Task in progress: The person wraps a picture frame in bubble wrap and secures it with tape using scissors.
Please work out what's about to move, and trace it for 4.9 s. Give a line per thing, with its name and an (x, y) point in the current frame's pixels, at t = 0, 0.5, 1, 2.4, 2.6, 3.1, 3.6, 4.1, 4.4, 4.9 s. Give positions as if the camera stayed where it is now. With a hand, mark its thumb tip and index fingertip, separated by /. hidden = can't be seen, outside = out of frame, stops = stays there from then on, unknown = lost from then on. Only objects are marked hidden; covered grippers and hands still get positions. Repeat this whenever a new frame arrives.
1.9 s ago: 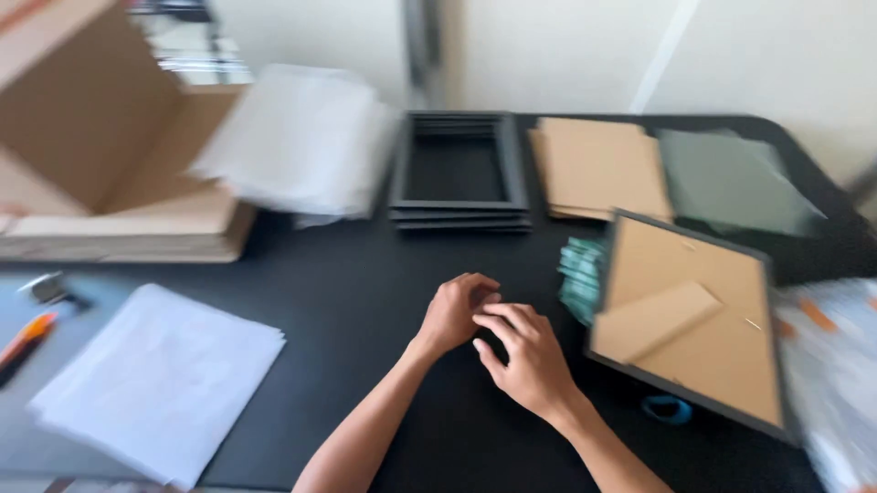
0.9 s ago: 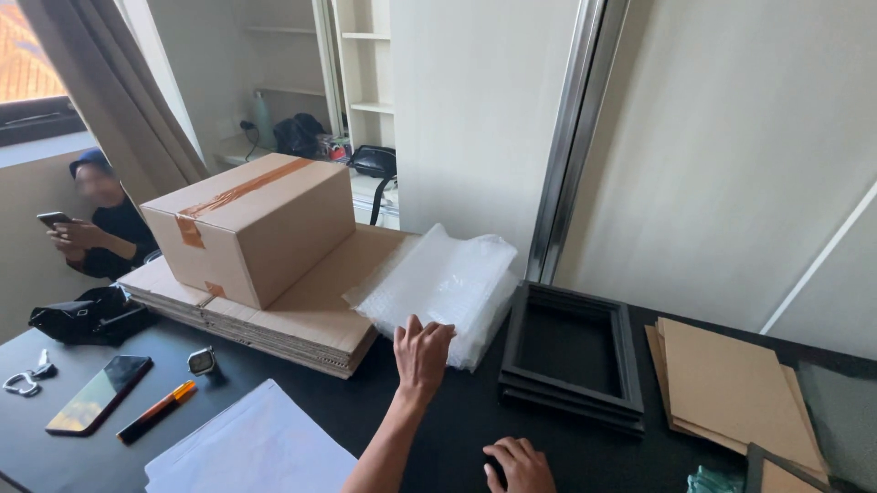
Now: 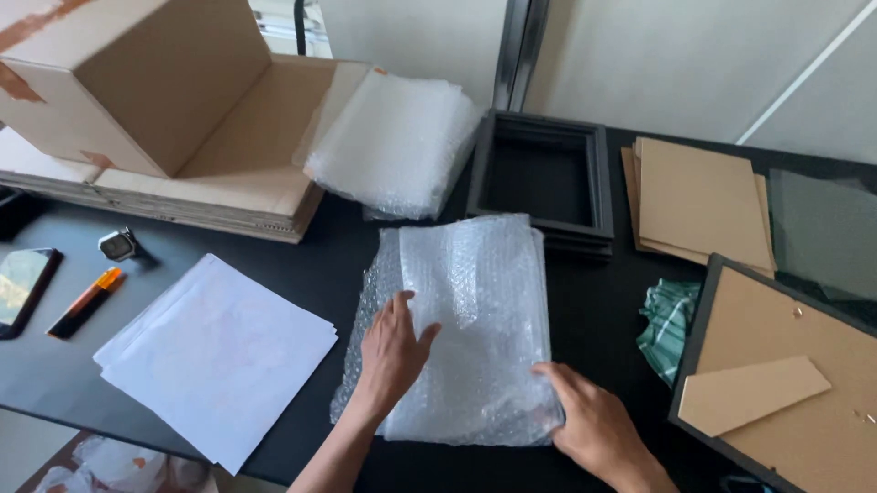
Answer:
long sheet of bubble wrap: (459, 331) (507, 390) (566, 299) (581, 295) (571, 320) (537, 340) (523, 327) (522, 278) (526, 289) (531, 308)
left hand: (442, 325)/(409, 298) (480, 365)/(523, 377) (388, 332)/(432, 339) (421, 281)/(455, 287) (460, 298)/(454, 284) (450, 243)/(440, 245) (451, 232)/(426, 203) (370, 220)/(348, 192) (498, 308)/(494, 270) (519, 312)/(512, 271)
right hand: (542, 399)/(538, 359) (588, 380)/(616, 307) (699, 308)/(716, 279) (735, 257)/(740, 276) (707, 323)/(673, 311) (643, 371)/(607, 345) (623, 268)/(612, 255) (664, 164)/(668, 150) (672, 173)/(677, 150) (540, 363)/(548, 330)

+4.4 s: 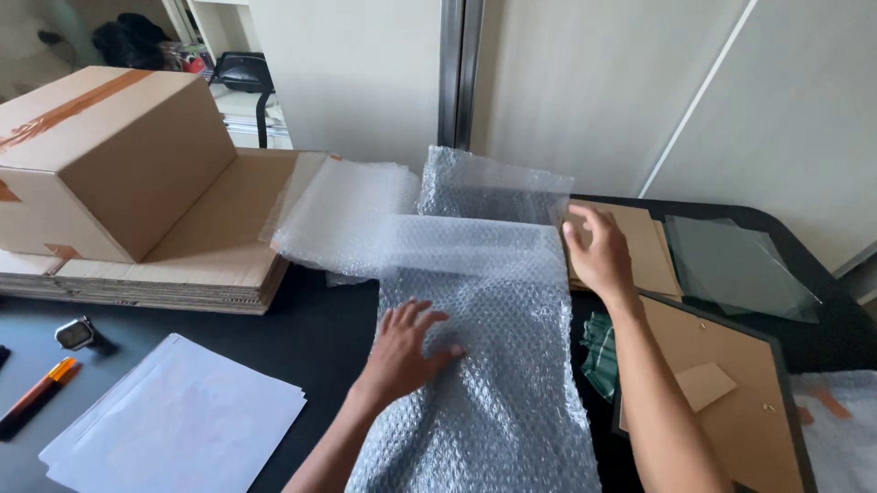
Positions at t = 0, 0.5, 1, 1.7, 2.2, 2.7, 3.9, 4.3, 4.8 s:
black picture frame with brown backing and stand: (713, 394) (713, 394) (713, 394) (713, 394) (713, 394) (713, 394) (719, 391) (704, 399) (477, 394)
long sheet of bubble wrap: (477, 331) (485, 348) (479, 355) (474, 333) (473, 329) (476, 337) (482, 318) stops
left hand: (453, 349)/(446, 316) (475, 354)/(465, 318) (471, 368)/(460, 330) (472, 345)/(459, 318) (474, 346)/(460, 307) (472, 351)/(463, 323) (622, 382)/(618, 378) (582, 400)/(580, 392) (390, 438)/(389, 426)
right hand: (574, 225)/(575, 207) (497, 397)/(501, 368) (480, 391)/(488, 355) (473, 343)/(482, 323) (472, 328)/(486, 309) (474, 370)/(485, 341) (812, 445)/(795, 463) (807, 473)/(802, 468) (560, 438)/(564, 415)

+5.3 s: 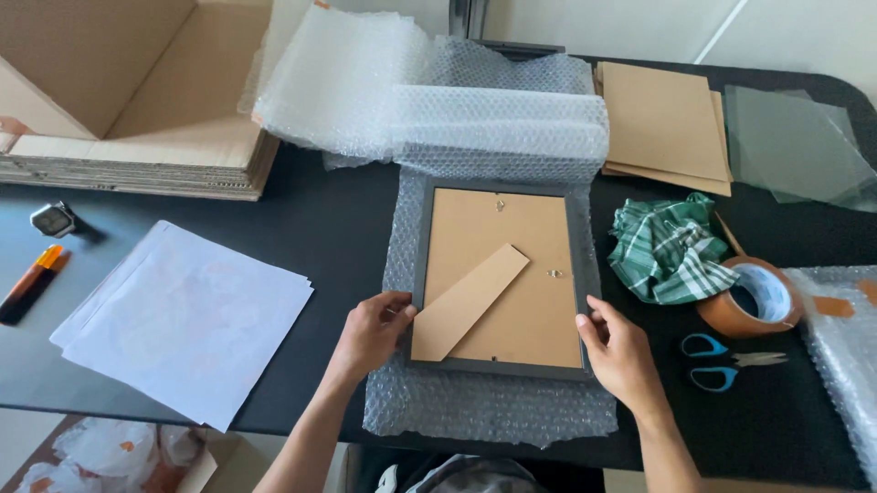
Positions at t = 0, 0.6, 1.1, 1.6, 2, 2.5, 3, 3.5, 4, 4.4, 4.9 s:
black picture frame with brown backing and stand: (499, 275) (501, 300) stops
left hand: (415, 313)/(412, 300) (400, 317)/(398, 290) (476, 412)/(467, 410) (483, 438)/(464, 437) (452, 367)/(446, 355) (439, 358)/(457, 348) (483, 393)/(465, 340) (452, 367)/(419, 323) (440, 354)/(422, 330) (440, 351)/(421, 331) (440, 355)/(417, 345)
right hand: (581, 319)/(588, 302) (580, 326)/(590, 300) (523, 458)/(516, 416) (540, 445)/(528, 435) (535, 375)/(527, 361) (536, 362)/(532, 341) (569, 342)/(575, 335) (577, 352)/(590, 315) (584, 350)/(585, 329) (582, 355)/(584, 327) (583, 389)/(578, 368)

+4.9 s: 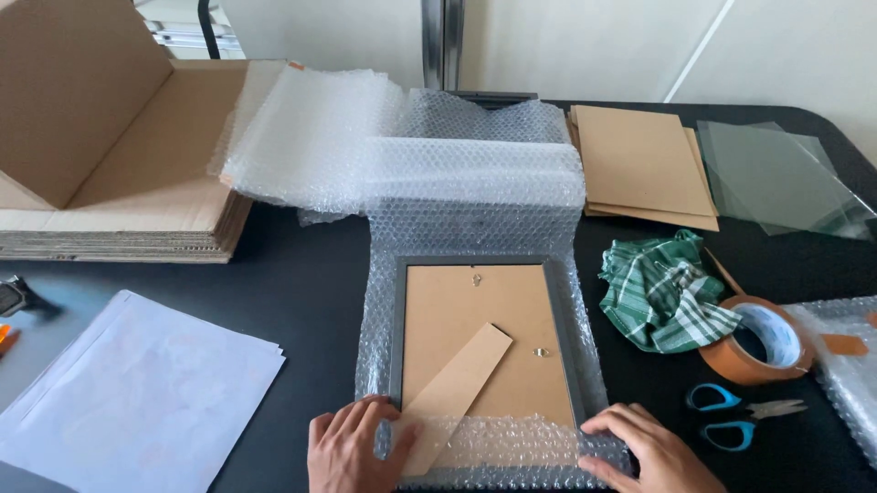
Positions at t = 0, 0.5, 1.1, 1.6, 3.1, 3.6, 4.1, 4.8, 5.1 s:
left hand: (423, 429)/(398, 417) (420, 423)/(400, 413) (411, 421)/(399, 413) (415, 451)/(404, 441) (414, 492)/(391, 423) outside/(378, 445) outside/(382, 443) (392, 476)/(381, 429) (373, 448)/(384, 426)
right hand: (584, 460)/(577, 434) (594, 480)/(579, 414) (584, 452)/(583, 443) (585, 443)/(581, 448) (595, 441)/(579, 411) (597, 449)/(592, 455) (602, 479)/(593, 456) (577, 484)/(593, 449) (612, 448)/(617, 429)

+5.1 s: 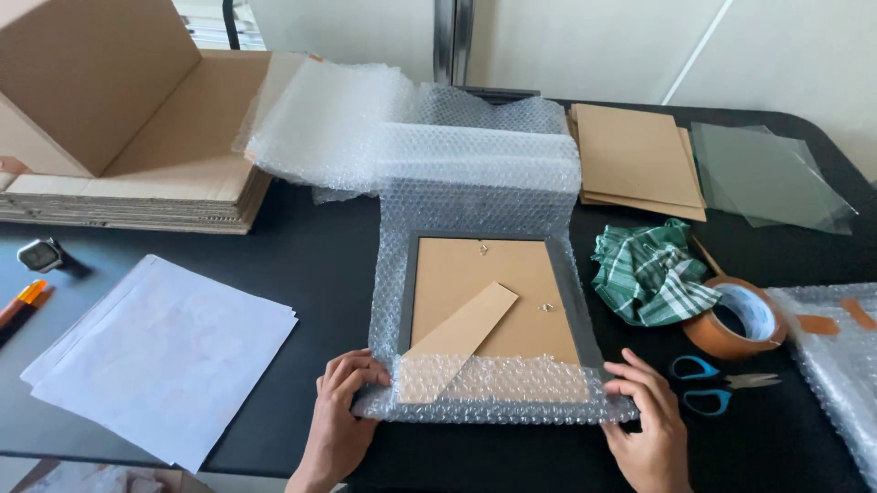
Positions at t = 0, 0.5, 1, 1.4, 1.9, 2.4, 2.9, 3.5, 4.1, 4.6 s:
black picture frame with brown backing and stand: (489, 316) (495, 286) (502, 268) (502, 260) (500, 312) (504, 349) (505, 270) (492, 217) (491, 217) (484, 289)
long sheet of bubble wrap: (477, 219) (479, 217) (484, 207) (482, 203) (480, 236) (480, 260) (489, 223) (485, 213) (485, 219) (480, 250)
left hand: (378, 404)/(389, 382) (391, 342)/(372, 315) (400, 317)/(407, 295) (401, 306)/(407, 287) (367, 380)/(389, 356) (361, 421)/(392, 394) (375, 261)/(379, 243) (388, 137)/(388, 162) (404, 125)/(400, 134) (405, 197)/(397, 215)
right hand: (598, 408)/(603, 389) (613, 363)/(621, 341) (624, 325)/(632, 304) (615, 312)/(614, 281) (635, 373)/(624, 350) (650, 408)/(643, 387) (646, 280)/(640, 253) (605, 146)/(613, 168) (583, 130)/(584, 150) (566, 198)/(572, 218)

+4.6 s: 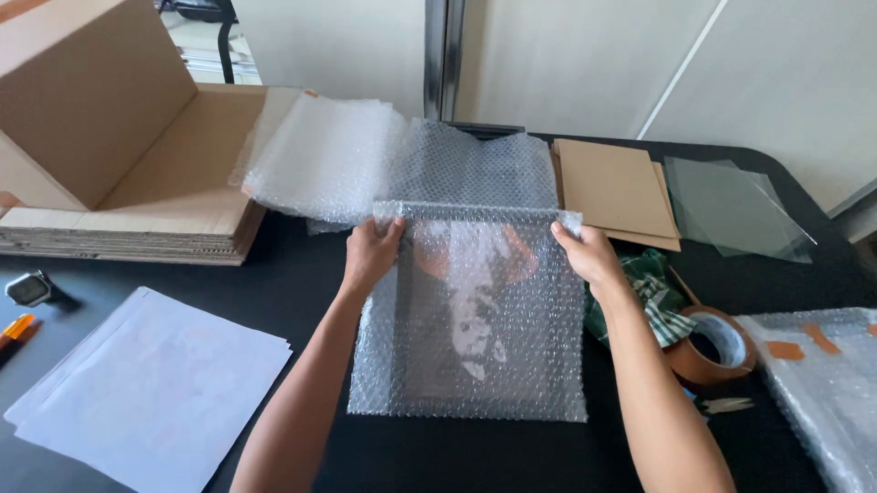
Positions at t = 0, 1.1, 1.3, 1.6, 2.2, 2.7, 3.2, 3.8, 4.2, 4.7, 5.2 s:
black picture frame with brown backing and stand: (474, 312) (466, 383) (466, 384) (466, 387) (466, 385) (466, 387) (466, 394) (468, 389) (465, 389) (465, 389) (465, 376)
long sheet of bubble wrap: (470, 274) (462, 310) (460, 310) (460, 312) (460, 311) (459, 311) (459, 314) (462, 307) (459, 308) (459, 301) (459, 288)
left hand: (398, 224)/(390, 240) (391, 290)/(377, 296) (391, 291)/(375, 292) (389, 294)/(370, 299) (376, 387)/(370, 374) (374, 380)/(370, 378) (425, 292)/(424, 284) (439, 285)/(418, 290) (435, 287)/(417, 291) (426, 287)/(419, 288) (420, 291)/(421, 291)
right hand: (551, 225)/(558, 243) (533, 302)/(540, 316) (536, 303)/(547, 317) (539, 323)/(555, 316) (561, 419)/(563, 421) (566, 414)/(563, 413) (494, 298)/(496, 284) (476, 292)/(490, 291) (477, 294)/(489, 292) (479, 293)/(488, 293) (489, 302)/(487, 291)

